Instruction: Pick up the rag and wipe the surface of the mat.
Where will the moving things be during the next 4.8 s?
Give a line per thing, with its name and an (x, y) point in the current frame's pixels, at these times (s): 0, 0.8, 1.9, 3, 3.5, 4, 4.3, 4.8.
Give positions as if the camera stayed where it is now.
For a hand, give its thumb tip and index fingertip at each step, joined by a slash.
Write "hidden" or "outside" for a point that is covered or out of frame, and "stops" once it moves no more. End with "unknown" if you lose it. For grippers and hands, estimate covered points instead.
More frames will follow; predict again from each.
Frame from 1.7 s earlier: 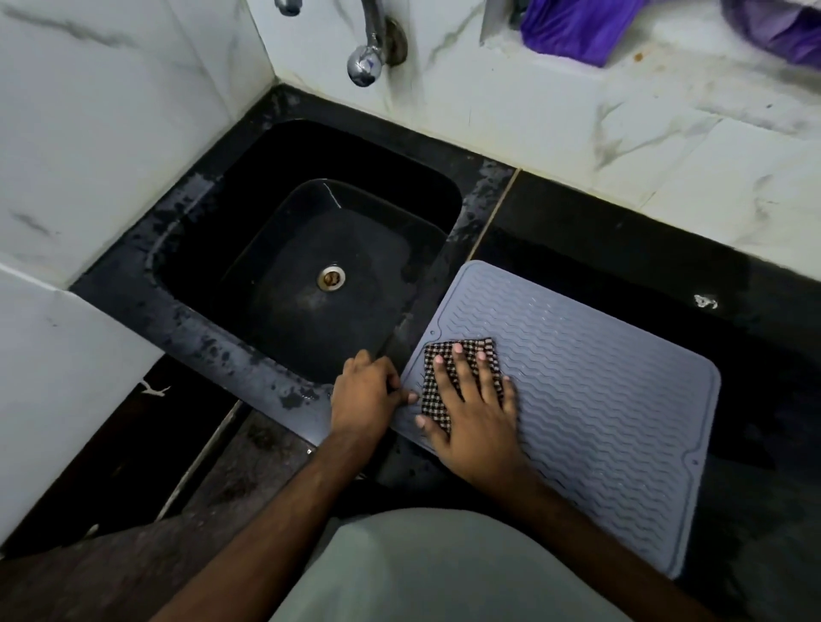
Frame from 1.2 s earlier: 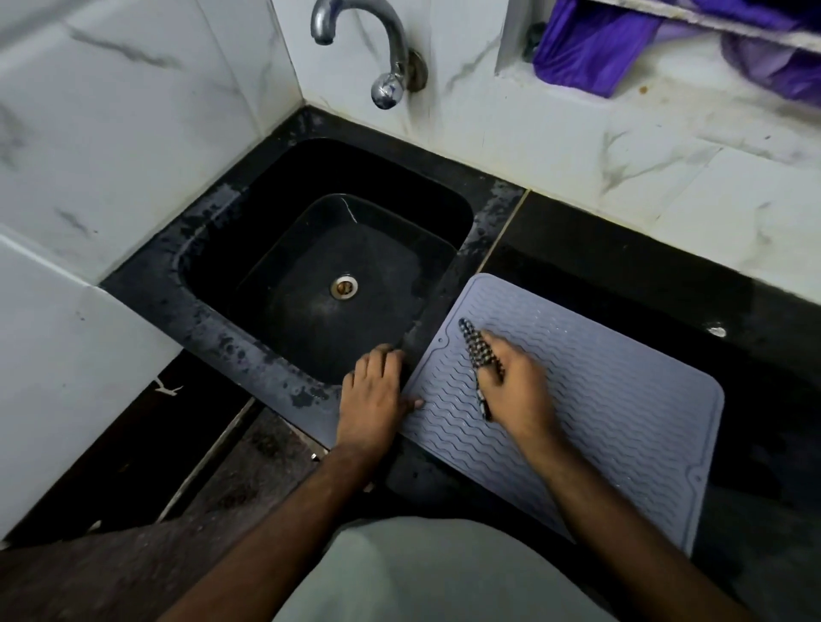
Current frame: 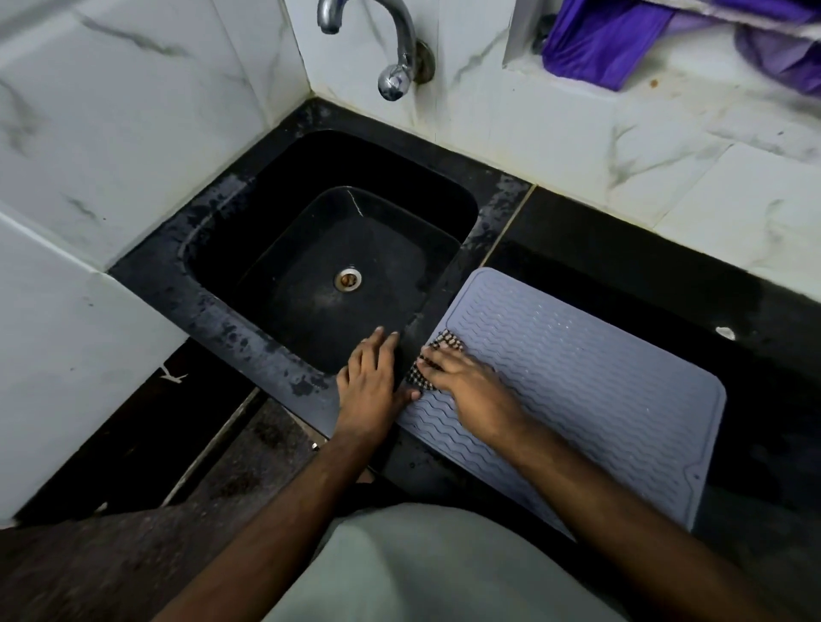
black and white checkered rag: (435, 359) (467, 374) (463, 353) (450, 360) (469, 383) (551, 431) (590, 456) (669, 509)
left hand: (420, 389)/(394, 333) (446, 419)/(470, 317) (440, 419)/(464, 312) (438, 416)/(461, 296) (434, 424)/(458, 314) (457, 390)/(479, 334) (459, 379)/(479, 334) (470, 372)/(484, 334)
right hand: (461, 385)/(416, 353) (475, 395)/(451, 380) (469, 398)/(431, 385) (454, 401)/(429, 381) (467, 413)/(451, 392) (568, 445)/(535, 440) (617, 478)/(576, 470) (684, 560)/(646, 508)

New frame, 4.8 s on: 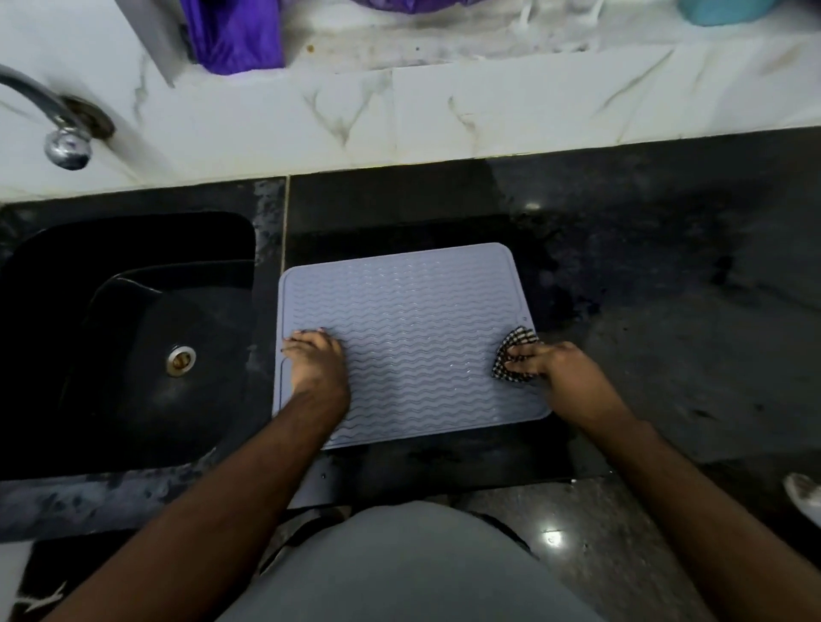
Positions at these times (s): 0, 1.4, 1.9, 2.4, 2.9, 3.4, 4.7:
black and white checkered rag: (516, 355) (514, 339) (462, 335) (509, 343) (503, 355) (396, 384) (424, 366)
left hand: (324, 362)/(314, 324) (416, 412)/(403, 337) (416, 412)/(402, 337) (415, 411)/(402, 337) (415, 411)/(402, 337) (403, 408)/(402, 336) (408, 414)/(393, 331)
right hand: (543, 382)/(504, 366) (508, 355)/(500, 337) (464, 349)/(451, 343) (509, 363)/(504, 343) (520, 377)/(493, 337) (410, 387)/(407, 362) (419, 385)/(420, 369)

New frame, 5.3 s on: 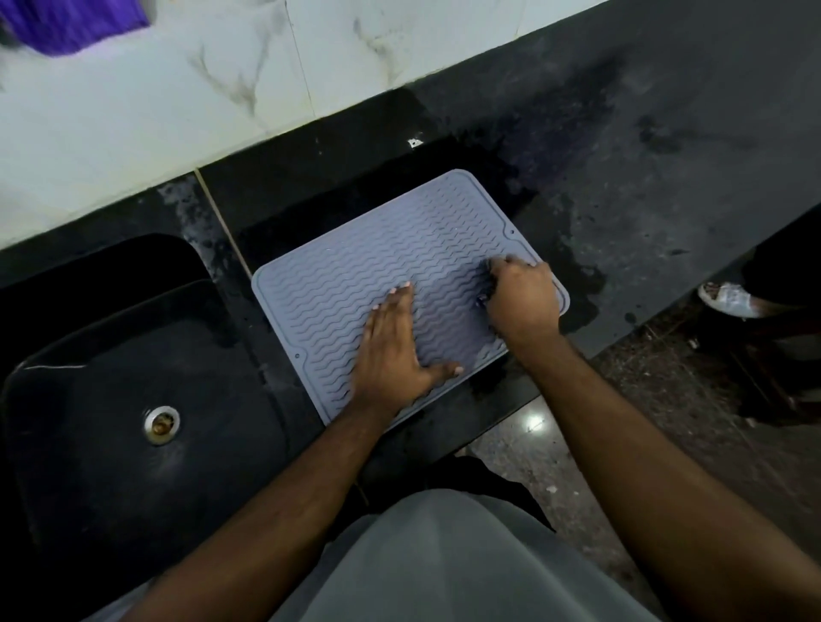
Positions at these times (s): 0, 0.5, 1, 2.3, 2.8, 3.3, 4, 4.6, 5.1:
black and white checkered rag: (493, 282) (459, 327) (496, 279) (480, 293) (378, 360) (468, 300) (416, 332) (331, 413) (352, 406)
left hand: (466, 363)/(402, 285) (457, 361)/(403, 286) (466, 363)/(402, 283) (444, 365)/(384, 295) (389, 381)/(350, 318) (385, 423)/(323, 351) (373, 433)/(309, 356) (356, 428)/(309, 359) (324, 387)/(331, 382)
right hand: (506, 286)/(495, 261) (449, 304)/(442, 302) (466, 294)/(472, 289) (494, 285)/(477, 263) (384, 370)/(378, 359) (458, 321)/(451, 293) (427, 339)/(411, 309) (339, 410)/(314, 390) (365, 382)/(346, 376)

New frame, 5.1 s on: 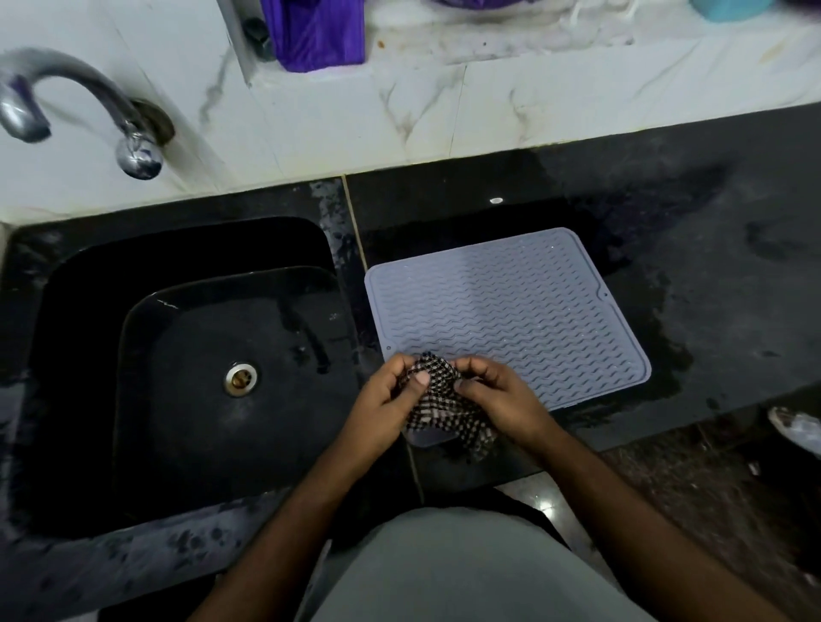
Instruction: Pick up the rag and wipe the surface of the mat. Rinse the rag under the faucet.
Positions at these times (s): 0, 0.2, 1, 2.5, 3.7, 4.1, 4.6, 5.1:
black and white checkered rag: (443, 400) (430, 404) (325, 386) (239, 320) (205, 221) (234, 247) (225, 252) (186, 248)
left hand: (426, 374)/(430, 373) (437, 378)/(439, 378) (286, 355)/(297, 355) (291, 332)/(278, 320) (148, 188)/(129, 126) (221, 254)/(201, 227) (243, 272)/(227, 257) (158, 222)/(164, 145)
right hand: (457, 383)/(442, 373) (428, 402)/(431, 383) (325, 406)/(315, 361) (264, 286)/(163, 218) (203, 227)/(211, 195) (238, 301)/(215, 265) (246, 218)/(157, 166) (158, 300)/(176, 271)

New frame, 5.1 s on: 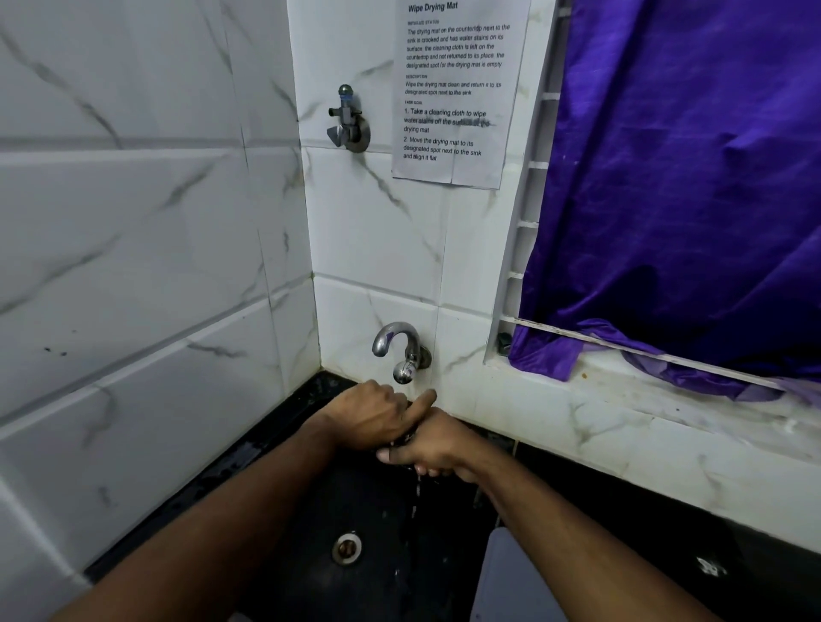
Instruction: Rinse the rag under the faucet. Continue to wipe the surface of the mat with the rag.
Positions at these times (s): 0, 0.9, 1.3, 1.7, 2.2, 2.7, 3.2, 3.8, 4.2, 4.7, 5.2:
black and white checkered rag: (403, 437) (413, 455) (405, 427) (407, 459) (407, 459) (406, 531) (411, 540) outside outside outside outside
left hand: (399, 417)/(428, 387) (418, 504)/(405, 487) (400, 403)/(424, 375) (399, 416)/(421, 404) (388, 458)/(389, 445) (396, 532)/(394, 511) (389, 507)/(395, 519) outside/(441, 569) outside outside outside
right hand: (375, 455)/(390, 445) (428, 455)/(408, 412) (378, 447)/(395, 428) (371, 458)/(379, 471) (421, 469)/(411, 431) (427, 525)/(404, 490) (420, 571)/(418, 502) outside outside outside outside/(489, 600)

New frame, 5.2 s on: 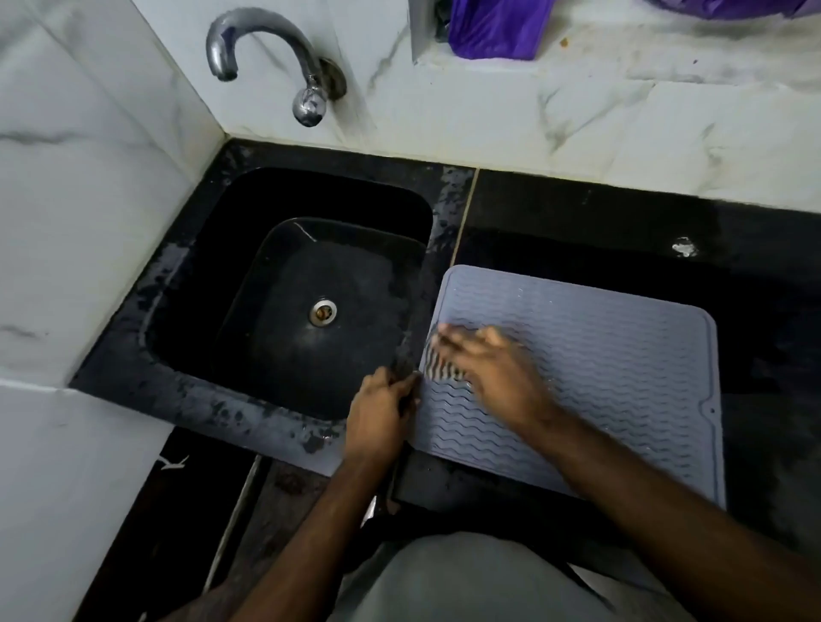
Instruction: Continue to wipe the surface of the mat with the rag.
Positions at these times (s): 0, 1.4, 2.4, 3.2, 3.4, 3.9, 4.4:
black and white checkered rag: (448, 362) (564, 406) (692, 458) (684, 423) (669, 422) (547, 406) (645, 431)
left hand: (415, 395)/(418, 367) (420, 398)/(418, 399) (568, 391)/(509, 350) (574, 403)/(514, 359) (530, 444)/(523, 345) (517, 437)/(524, 345) (529, 440)/(522, 346)
right hand: (483, 369)/(433, 334) (590, 420)/(536, 406) (722, 478)/(694, 427) (698, 455)/(714, 399) (670, 447)/(699, 412) (556, 430)/(563, 387) (626, 444)/(638, 398)

